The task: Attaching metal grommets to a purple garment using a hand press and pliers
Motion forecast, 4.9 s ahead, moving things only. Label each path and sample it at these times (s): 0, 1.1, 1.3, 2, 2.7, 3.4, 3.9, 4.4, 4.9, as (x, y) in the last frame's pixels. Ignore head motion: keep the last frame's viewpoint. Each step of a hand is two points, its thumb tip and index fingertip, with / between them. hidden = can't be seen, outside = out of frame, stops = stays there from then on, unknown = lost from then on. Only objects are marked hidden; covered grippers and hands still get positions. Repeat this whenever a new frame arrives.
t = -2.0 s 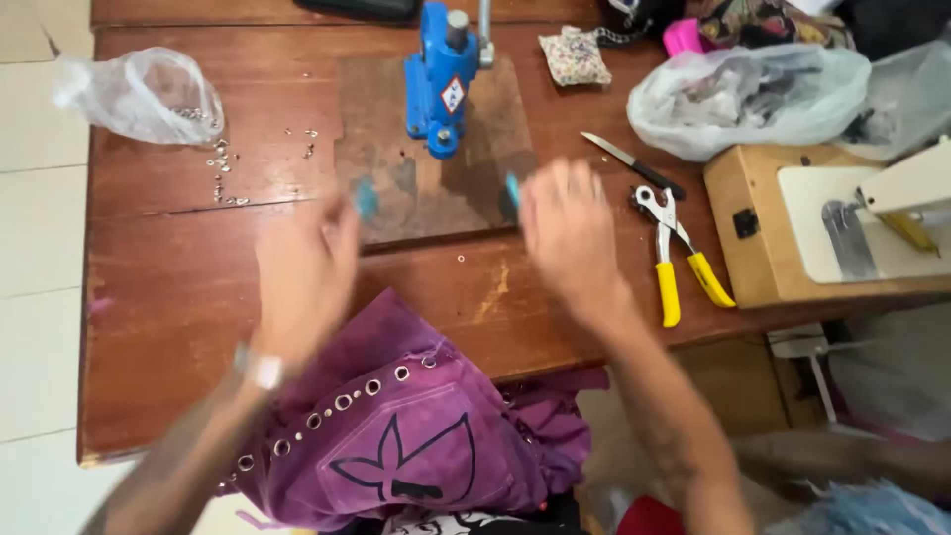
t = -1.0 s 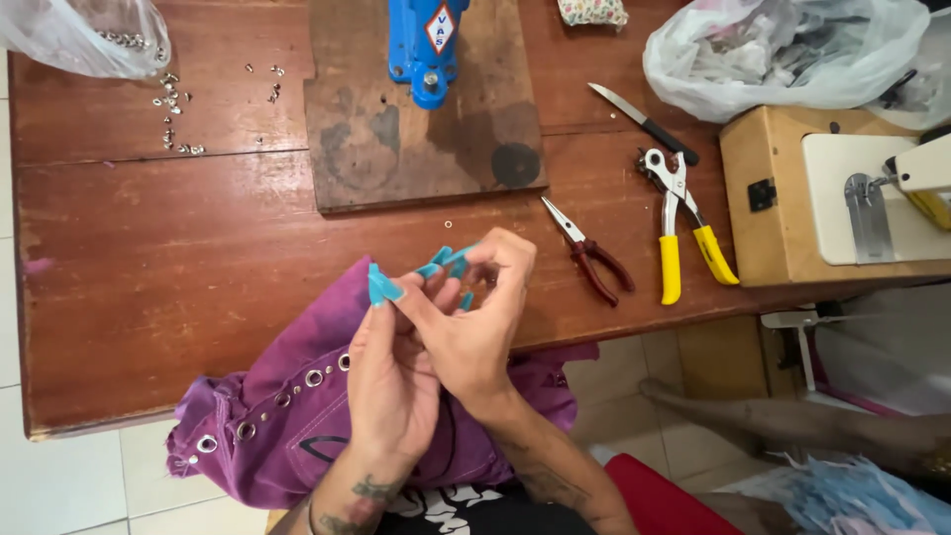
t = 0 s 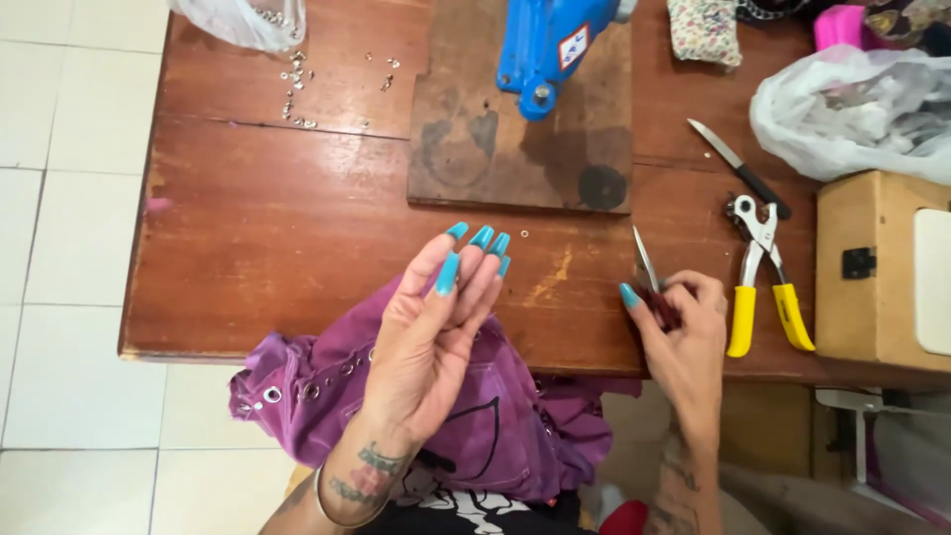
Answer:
purple garment with grommets: (461, 401) (461, 401) (461, 401) (425, 394) (434, 397) (436, 401) (438, 407) stops
red-handled needle-nose pliers: (655, 290) (553, 341) (558, 347) (534, 275) (456, 290) (456, 303) (464, 304) (477, 260) (471, 299)
small silver grommet piece: hidden hidden hidden (459, 304) (427, 334) (423, 349) hidden hidden hidden
left hand: (448, 281)/(451, 242) (484, 295)/(480, 265) (488, 298)/(482, 263) (394, 359)/(383, 313) (424, 378)/(381, 339) (418, 379)/(395, 364) (419, 382)/(400, 369) (432, 415)/(420, 392) (437, 381)/(431, 378)
right hand: (630, 295)/(660, 330) (562, 357)/(581, 362) (558, 358)/(583, 364) (532, 256)/(572, 268) (453, 256)/(464, 259) (449, 283)/(482, 268) (458, 284)/(495, 270) (462, 307)/(495, 299) (448, 335)/(456, 318)

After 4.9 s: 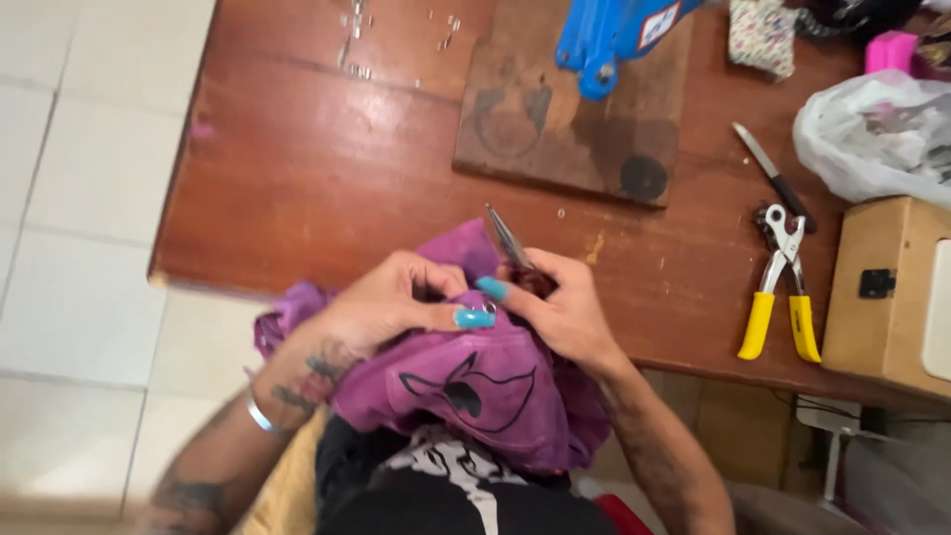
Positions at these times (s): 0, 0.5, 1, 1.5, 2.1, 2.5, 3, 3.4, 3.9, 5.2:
purple garment with grommets: (461, 364) (450, 335) (430, 321) (418, 319) (405, 324) (414, 327) (407, 284) (365, 337) (369, 333) (452, 400)
red-handled needle-nose pliers: (516, 256) (685, 269) (684, 251) stops
left hand: (480, 327)/(473, 324) (474, 271)/(463, 270) (462, 275)/(451, 274) (453, 277)/(440, 278) (449, 274)/(445, 282) (449, 284)/(441, 285) (468, 341)/(471, 339) (474, 366)/(474, 376) (481, 356)/(480, 370) (487, 388)/(520, 374)
right hand: (488, 288)/(496, 274) (665, 278)/(696, 297) (465, 65)/(477, 72) (451, 20)/(465, 29) (454, 34)/(454, 24) (420, 80)/(434, 92) (496, 359)/(502, 343) (477, 353)/(492, 344) (479, 355)/(498, 348) (538, 358)/(507, 340)

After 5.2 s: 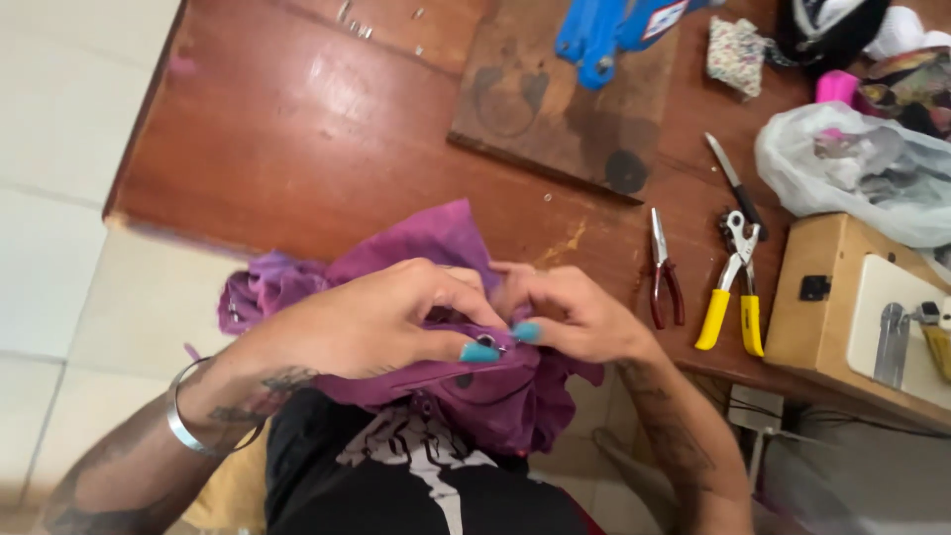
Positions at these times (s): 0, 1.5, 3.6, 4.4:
purple garment with grommets: (446, 364) (524, 204) (512, 237) (536, 221)
metal lever of the blue hand press: outside outside (838, 3) outside
left hand: (482, 353)/(513, 343) (598, 52)/(589, 38) (586, 62)/(567, 57) (609, 46)/(611, 45)
right hand: (539, 323)/(501, 310) (648, 62)/(636, 88) outside/(793, 172) (671, 74)/(656, 83)

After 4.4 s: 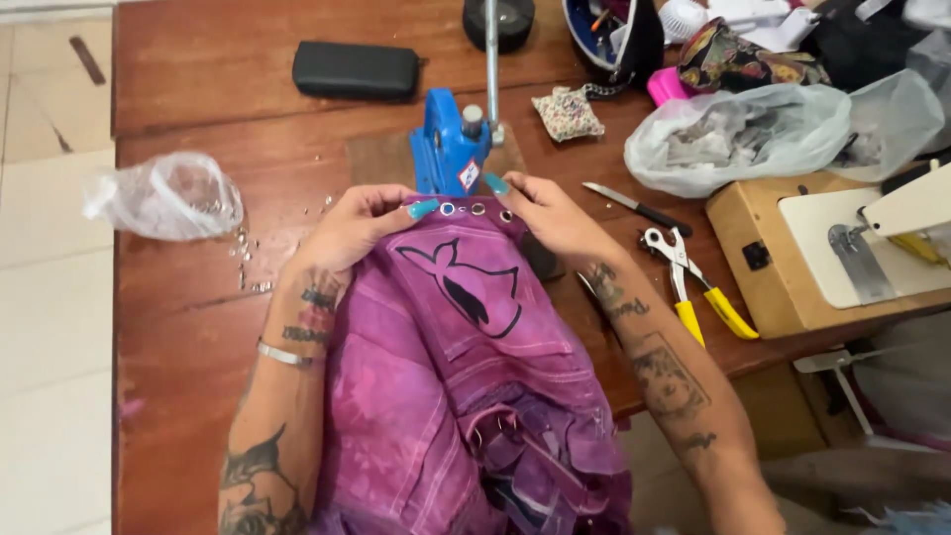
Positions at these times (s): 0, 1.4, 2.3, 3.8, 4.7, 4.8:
purple garment with grommets: (461, 364) (427, 518) (427, 518) (448, 518) (459, 513) (459, 524)
red-handled needle-nose pliers: (597, 305) (597, 305) (590, 316) (538, 368) (453, 373) (455, 381)
small silver grommet piece: hidden hidden (326, 385) (460, 386) (413, 449) (422, 455)
left hand: (428, 209)/(432, 203) (316, 260)/(296, 266) (321, 376)/(340, 405) (398, 452)/(370, 454) (437, 497)/(429, 482) (437, 497)/(423, 490)
right hand: (497, 187)/(492, 198) (649, 347)/(665, 334) (590, 331)/(622, 353) (538, 371)/(558, 371) (444, 348)/(469, 343) (447, 369)/(467, 353)

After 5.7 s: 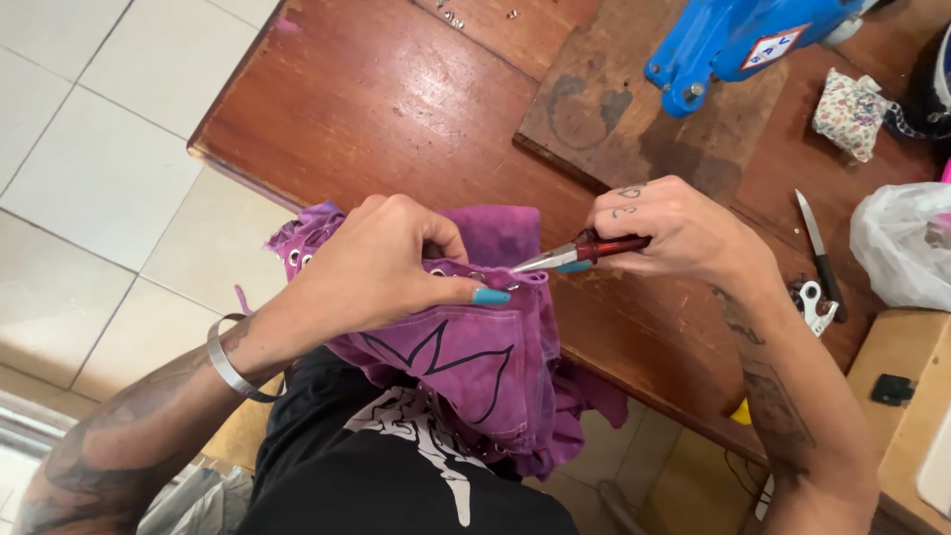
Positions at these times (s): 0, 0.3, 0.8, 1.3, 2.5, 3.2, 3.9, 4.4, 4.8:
purple garment with grommets: (461, 342) (459, 341) (466, 352) (471, 330) (459, 252) (448, 259) (450, 288) (431, 225) (417, 252)
red-handled needle-nose pliers: (580, 251) (578, 251) (592, 256) (644, 175) (678, 273) stops
left hand: (504, 295)/(456, 296) (502, 293)/(454, 292) (508, 320)/(517, 296) (521, 287)/(513, 300) (492, 172)/(486, 187) (486, 164)/(491, 181) (481, 196)/(491, 203) (523, 281)/(511, 292) (486, 322)/(523, 316)
right hand: (583, 253)/(616, 245) (583, 254)/(615, 249) (590, 274)/(608, 264) (619, 199)/(598, 211) (669, 245)/(686, 246) (452, 5)/(460, 6) (505, 89)/(506, 92) (584, 275)/(561, 283) (599, 278)/(569, 288)

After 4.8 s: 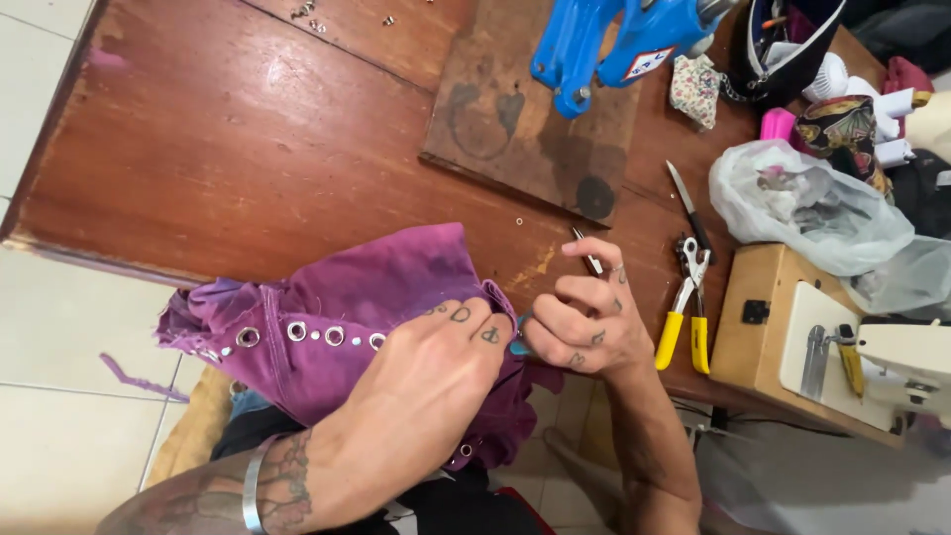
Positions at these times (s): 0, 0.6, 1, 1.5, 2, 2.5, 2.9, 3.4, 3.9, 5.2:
purple garment with grommets: (364, 320) (359, 338) (357, 334) (359, 336) (365, 332) (367, 335) (484, 403) (490, 292) (498, 248) (503, 246)
left hand: (454, 374)/(492, 363) (487, 360)/(490, 369) (509, 346)/(492, 366) (477, 370)/(494, 357) (493, 362)/(503, 354) (506, 355)/(497, 365) (515, 407)/(505, 388) (570, 91)/(551, 92) (569, 83)/(557, 86) (630, 105)/(642, 85)
right hand: (553, 309)/(528, 325) (546, 307)/(527, 326) (529, 349)/(529, 329) (525, 323)/(526, 321) (521, 332)/(525, 330) (542, 337)/(525, 337) (578, 353)/(565, 358) (625, 127)/(610, 131) (630, 104)/(616, 109) (621, 107)/(611, 112)

